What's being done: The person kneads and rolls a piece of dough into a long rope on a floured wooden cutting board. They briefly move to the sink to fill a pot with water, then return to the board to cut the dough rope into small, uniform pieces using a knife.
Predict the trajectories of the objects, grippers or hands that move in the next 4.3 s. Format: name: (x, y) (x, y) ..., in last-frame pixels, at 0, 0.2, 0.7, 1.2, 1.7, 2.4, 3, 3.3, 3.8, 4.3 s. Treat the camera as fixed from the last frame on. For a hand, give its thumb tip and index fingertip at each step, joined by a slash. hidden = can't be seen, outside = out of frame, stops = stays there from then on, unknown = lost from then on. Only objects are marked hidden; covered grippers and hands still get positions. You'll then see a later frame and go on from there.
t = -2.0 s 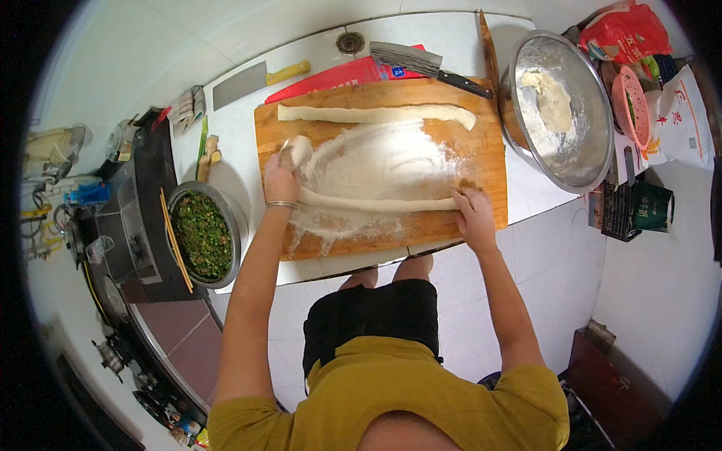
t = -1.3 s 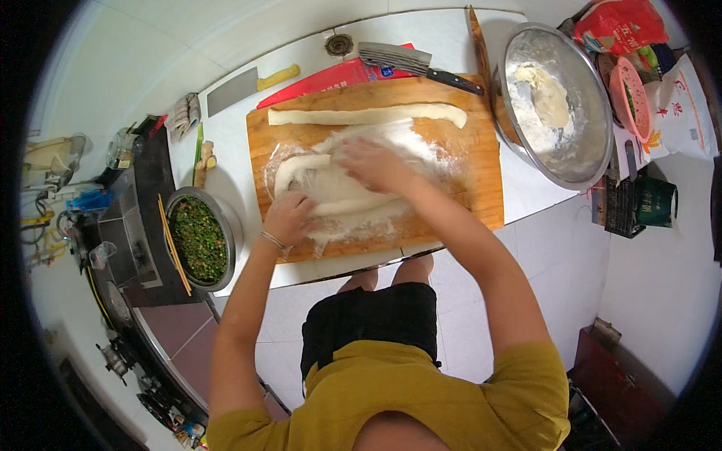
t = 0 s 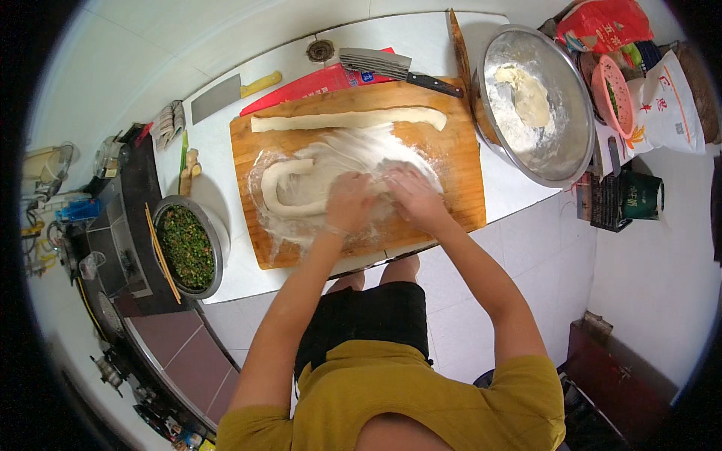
long hooked dough rope: (329, 205) (332, 200) (330, 218) (334, 218) (328, 203) (316, 195) (323, 200) (342, 220) (332, 228) (325, 222)
left hand: (370, 195)/(369, 178) (324, 199)/(316, 179) (356, 226)/(364, 206) (330, 228)/(331, 202) (294, 207)/(296, 183) (357, 166)/(353, 141) (341, 174)/(333, 149) (336, 220)/(332, 197) (324, 233)/(323, 210) (310, 225)/(309, 204)
right hand: (398, 200)/(389, 180) (412, 188)/(400, 173) (380, 213)/(378, 191) (393, 217)/(392, 192) (387, 195)/(388, 168) (365, 165)/(369, 138) (382, 171)/(386, 145) (393, 213)/(398, 188) (402, 224)/(407, 200) (405, 211)/(411, 186)

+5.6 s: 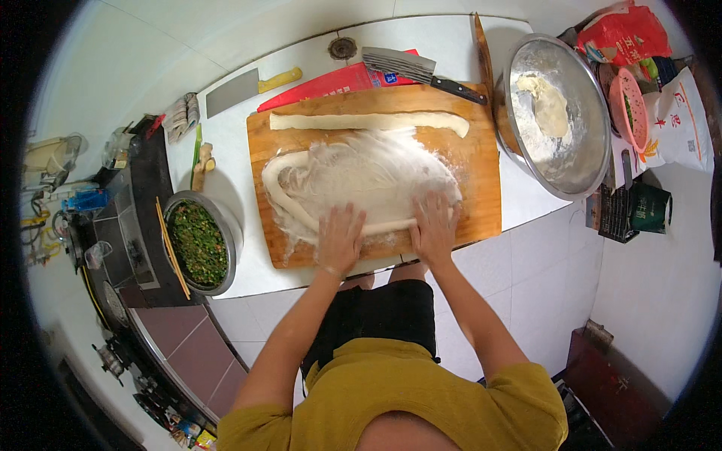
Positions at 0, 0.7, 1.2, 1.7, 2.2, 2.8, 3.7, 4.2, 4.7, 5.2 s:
long hooked dough rope: (344, 230) (344, 223) (340, 225) (352, 204) (343, 209) (338, 208) (342, 203) (346, 201) (353, 206) (357, 198)
left hand: (362, 232)/(361, 206) (335, 218)/(330, 191) (317, 230)/(315, 204) (366, 179)/(360, 150) (419, 223)/(427, 196) (418, 201)/(406, 170) (437, 199)/(421, 151) (439, 183)/(418, 139) (452, 205)/(441, 160) (455, 170)/(442, 131)
right hand: (414, 224)/(420, 198) (429, 203)/(436, 181) (429, 230)/(430, 206) (431, 157)/(445, 131) (462, 212)/(461, 195) (445, 186)/(408, 163) (472, 185)/(430, 151) (473, 198)/(430, 163) (487, 174)/(449, 143) (485, 172)/(447, 146)

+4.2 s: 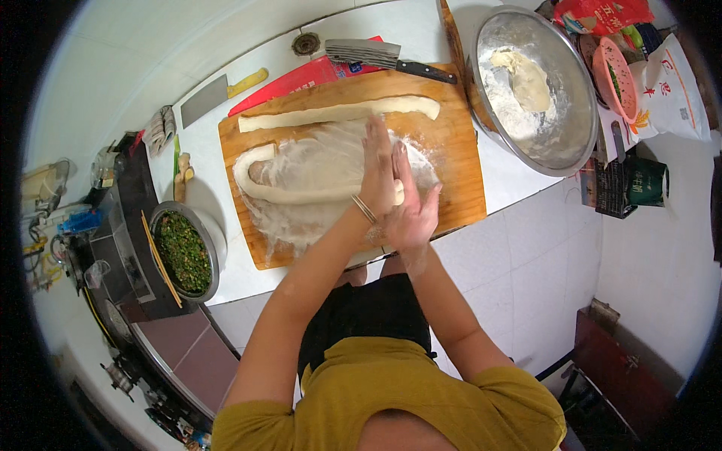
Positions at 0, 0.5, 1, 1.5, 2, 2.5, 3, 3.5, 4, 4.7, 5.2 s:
long hooked dough rope: (314, 196) (322, 201) (326, 192) (347, 189) (322, 192) (317, 197) (313, 196) (311, 191) (308, 191) (313, 194) (314, 198)
left hand: (409, 168)/(383, 126) (427, 191)/(410, 145) (428, 154)/(409, 115) (337, 163)/(314, 139) (343, 169)/(334, 142) (322, 192)/(318, 167) (306, 184)/(303, 160) (288, 180)/(286, 156) (282, 183)/(280, 159) (305, 195)/(301, 169) (303, 200)/(300, 174)
right hand: (445, 181)/(398, 149) (461, 155)/(417, 127) (459, 153)/(417, 130) (400, 184)/(410, 154) (378, 183)/(378, 155) (323, 195)/(324, 167) (342, 183)/(338, 160) (351, 166)/(350, 140) (365, 168)/(365, 141) (338, 168)/(338, 140) (355, 172)/(360, 145)

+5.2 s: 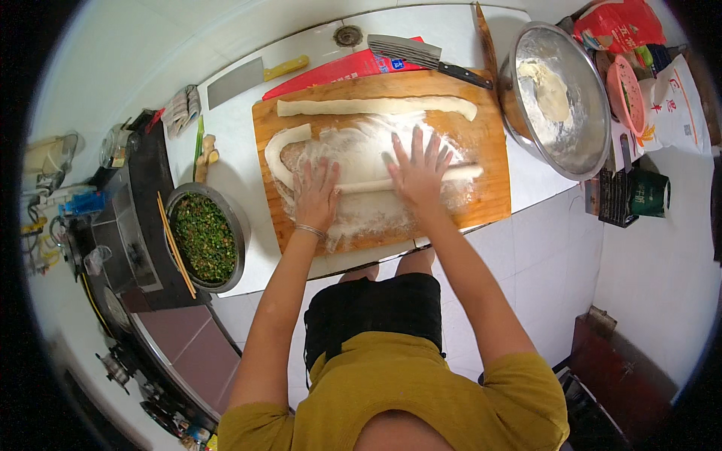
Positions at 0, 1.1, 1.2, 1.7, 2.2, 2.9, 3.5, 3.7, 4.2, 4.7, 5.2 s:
long hooked dough rope: (350, 188) (350, 200) (346, 193) (345, 187) (349, 187) (356, 183) (353, 185) (351, 173) (352, 178) (360, 171) (360, 171)
left hand: (336, 191)/(336, 164) (397, 198)/(393, 173) (395, 179)/(389, 154) (395, 162)/(390, 138) (402, 163)/(397, 139) (393, 190)/(385, 162) (414, 185)/(411, 160) (411, 156)/(406, 132) (371, 217)/(356, 189) (233, 334)/(236, 315) (202, 385)/(204, 376)
right hand: (393, 165)/(399, 138) (438, 204)/(445, 175) (434, 182)/(442, 153) (437, 169)/(445, 144) (444, 166)/(451, 140) (471, 174)/(462, 158) (443, 187)/(448, 162) (438, 158)/(440, 131) (448, 184)/(456, 185) (290, 217)/(295, 213) (185, 308)/(188, 310)

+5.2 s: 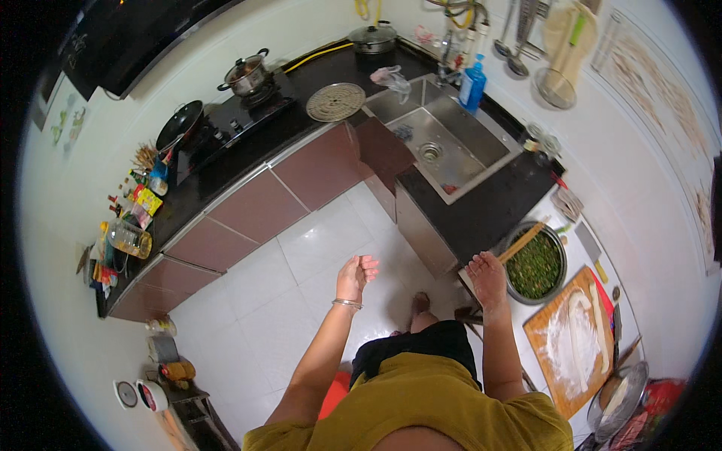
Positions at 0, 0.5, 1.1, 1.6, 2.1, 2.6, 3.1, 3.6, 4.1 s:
tinted glass pot lid: (243, 70) (243, 70) (243, 70) (246, 73) (251, 42) (326, 66) (337, 79) stops
steel pot with black handles: (247, 79) (247, 79) (247, 79) (247, 79) (247, 79) (247, 79) (247, 79) (248, 76) (264, 62)
left hand: (355, 255)/(369, 258) (287, 179)/(298, 180) (241, 126)/(249, 125) (232, 109)/(240, 108) (240, 97)/(248, 96) (267, 91)/(275, 92) (254, 98)/(262, 99) (223, 101)/(227, 102) (234, 86)/(237, 88)
right hand: (489, 254)/(483, 256) (410, 142)/(408, 147) (259, 65)/(265, 58) (247, 67)/(245, 63) (252, 37)/(252, 29) (326, 66)/(325, 59) (342, 78)/(341, 71) (273, 54)/(274, 57) (303, 46)/(306, 44)

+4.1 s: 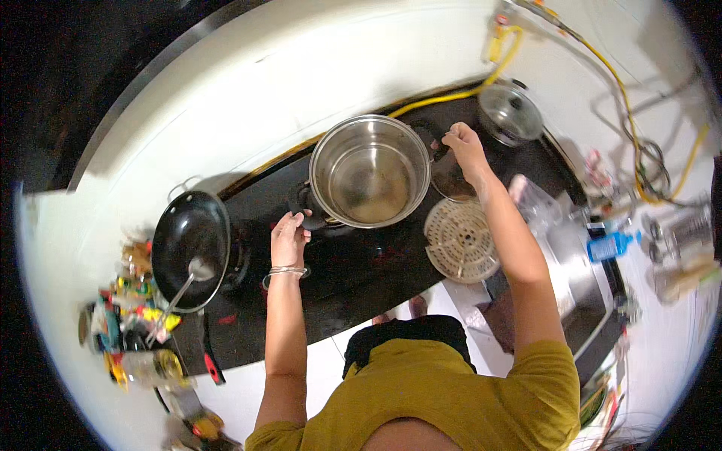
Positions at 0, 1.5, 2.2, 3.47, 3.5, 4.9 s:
steel pot with black handles: (370, 173) (580, 264) (565, 274) stops
left hand: (298, 212)/(302, 213) (553, 269)/(551, 272) (534, 282)/(531, 283) (528, 287)/(527, 283) (527, 287)/(525, 283) (529, 277)/(529, 277)
right hand: (444, 138)/(454, 139) (591, 234)/(594, 228) (595, 234)/(594, 232) (584, 250)/(580, 251) (583, 250)/(579, 250) (596, 274)/(586, 276)

